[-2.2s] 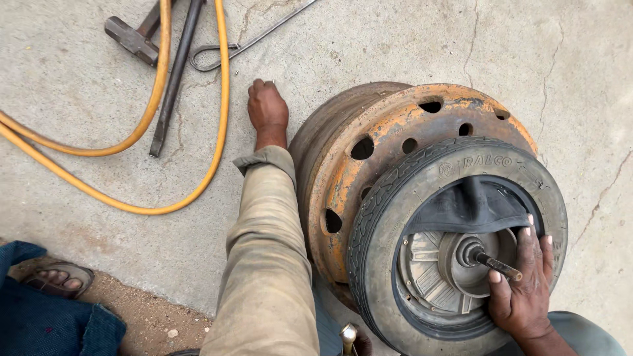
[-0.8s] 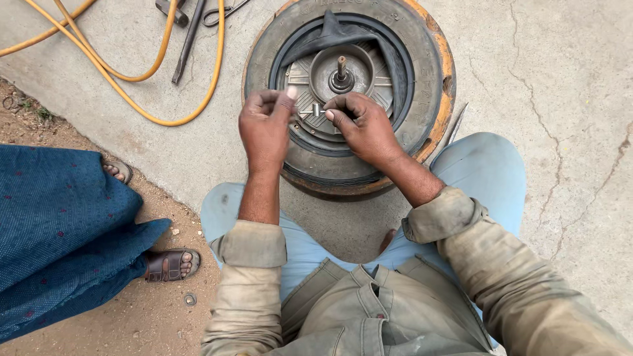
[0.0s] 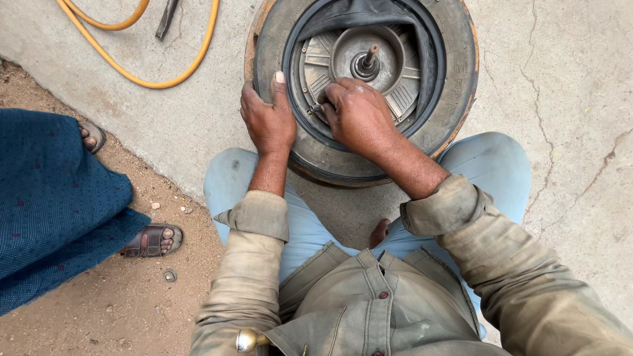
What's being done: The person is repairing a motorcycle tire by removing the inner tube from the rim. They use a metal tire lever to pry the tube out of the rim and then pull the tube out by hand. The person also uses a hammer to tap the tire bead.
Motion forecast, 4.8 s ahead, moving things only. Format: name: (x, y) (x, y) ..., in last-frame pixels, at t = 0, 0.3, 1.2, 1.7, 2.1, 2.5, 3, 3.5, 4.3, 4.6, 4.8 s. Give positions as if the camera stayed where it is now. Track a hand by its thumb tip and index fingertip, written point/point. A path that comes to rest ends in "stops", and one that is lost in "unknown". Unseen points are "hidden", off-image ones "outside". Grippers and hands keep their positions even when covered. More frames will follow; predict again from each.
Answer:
black tire on hub-motor wheel: (364, 71) (363, 69) (368, 69) (364, 66) (367, 65) (365, 65) (364, 55) (367, 58) (363, 58) stops
small metal T-shaped valve tool: (315, 109) (316, 106) (316, 105) (313, 104) (313, 102) (310, 98) (311, 89) (314, 90) (319, 94) (318, 96) (318, 100)
left hand: (280, 78)/(249, 81) (284, 77)/(251, 82) (284, 76)/(253, 79) (282, 75)/(249, 80) (281, 74)/(248, 77) (294, 76)/(243, 76) (295, 74)/(236, 63) (302, 75)/(237, 55) (300, 85)/(244, 65) (299, 92)/(249, 69) (299, 94)/(252, 69)
right hand: (324, 109)/(327, 102) (323, 105)/(328, 101) (320, 105)/(328, 102) (319, 102)/(330, 102) (318, 101)/(331, 103) (316, 95)/(327, 97) (314, 89)/(324, 87) (320, 91)/(327, 88) (325, 96)/(332, 91) (325, 100)/(331, 95) (325, 102)/(332, 97)

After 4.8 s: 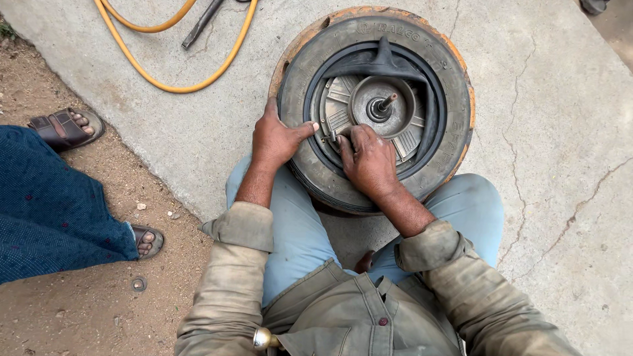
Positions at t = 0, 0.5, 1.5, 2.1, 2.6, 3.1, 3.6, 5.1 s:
small metal T-shaped valve tool: (334, 136) (330, 139) (327, 138) (328, 137) (326, 137) (329, 139) (330, 138) (366, 123)
left hand: (316, 128)/(275, 98) (318, 124)/(272, 105) (316, 122)/(272, 109) (316, 125)/(267, 107) (319, 122)/(270, 96) (312, 114)/(272, 92) (310, 104)/(272, 91) (302, 102)/(265, 92)
right hand: (340, 140)/(347, 137) (332, 144)/(342, 143) (331, 137)/(339, 140) (333, 138)/(340, 139) (331, 138)/(336, 137) (332, 140)/(340, 140) (332, 138)/(340, 138) (384, 109)/(372, 113)

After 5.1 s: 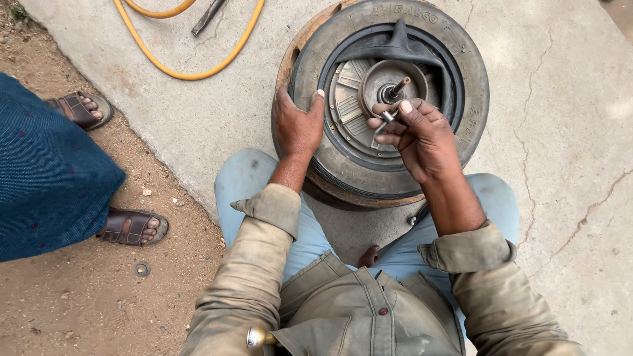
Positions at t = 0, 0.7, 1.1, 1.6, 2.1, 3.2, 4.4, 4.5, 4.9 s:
black tire on hub-motor wheel: (390, 98) (402, 105) (396, 94) (394, 93) (399, 92) outside outside outside outside
small metal T-shaped valve tool: (387, 118) (415, 123) (561, 157) hidden hidden hidden hidden hidden hidden
left hand: (318, 95)/(280, 84) (338, 88)/(299, 78) (332, 83)/(289, 78) (313, 92)/(292, 97) (325, 103)/(315, 111) outside outside outside outside
right hand: (406, 103)/(393, 107) (436, 110)/(426, 108) (568, 151)/(565, 150) (483, 228)/(484, 229) (442, 167)/(459, 145) (569, 78)/outside (623, 7)/outside (565, 28)/(557, 37) (496, 33)/(471, 46)

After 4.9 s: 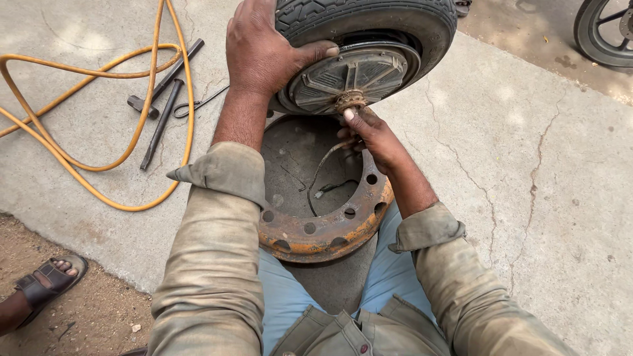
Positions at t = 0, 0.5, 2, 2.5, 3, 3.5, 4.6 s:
black tire on hub-motor wheel: (356, 47) (307, 98) (274, 102) (280, 116) (307, 119) (290, 128) (290, 125)
long metal tire lever: (395, 208) (395, 208) (395, 208) (395, 208) (471, 125) (370, 125) (323, 109)
left hand: (333, 55)/outside (321, 70)/(257, 35) (250, 116)/(212, 65) (252, 120)/(231, 89) (289, 126)/(257, 54) (291, 132)/(255, 56) (293, 120)/(261, 49)
right hand: (346, 113)/(343, 123) (315, 153)/(320, 163) (443, 251)/(446, 256) (438, 244)/(439, 249) (476, 152)/(478, 152) (450, 118)/(433, 90) (426, 98)/(404, 66)

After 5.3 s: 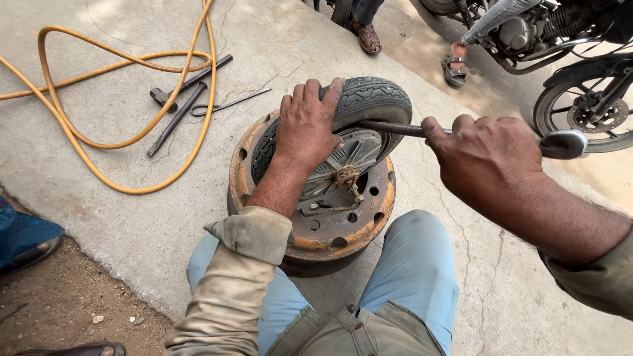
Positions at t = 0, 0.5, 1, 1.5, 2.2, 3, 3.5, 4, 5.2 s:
long metal tire lever: (450, 133) (463, 162) (458, 167) (464, 152) (452, 118) (418, 169) (398, 177) (430, 168) (434, 153)
right hand: (452, 139)/(438, 119) (460, 164)/(452, 142) (455, 175)/(441, 146) (469, 176)/(443, 144) (462, 137)/(456, 119) (434, 198)/(431, 168) (403, 200)/(402, 174) (426, 189)/(415, 163) (429, 165)/(425, 144)

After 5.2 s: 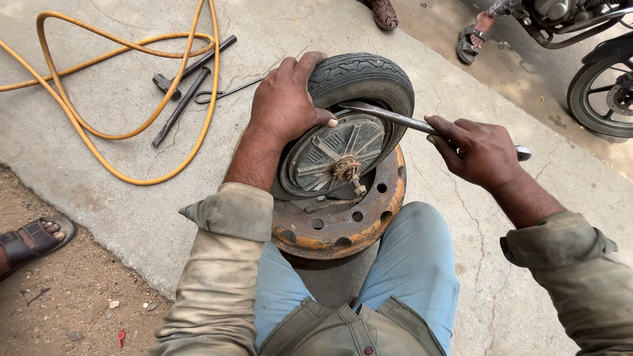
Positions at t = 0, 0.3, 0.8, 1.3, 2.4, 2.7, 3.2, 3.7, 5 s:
long metal tire lever: (428, 128) (438, 162) (432, 146) (378, 170) (408, 131) (405, 131) (415, 127) (426, 139) (422, 125)
left hand: (334, 128)/(320, 56) (334, 125)/(316, 53) (338, 126)/(319, 51) (330, 122)/(316, 49) (327, 121)/(310, 53) (329, 131)/(313, 62) (330, 126)/(317, 56) (333, 130)/(322, 58) (355, 85)/(342, 86)
right hand: (432, 141)/(428, 119) (441, 168)/(444, 168) (429, 144)/(430, 162) (382, 177)/(379, 178) (407, 137)/(406, 129) (407, 139)/(405, 129) (412, 137)/(414, 126) (419, 149)/(426, 137) (417, 136)/(436, 131)

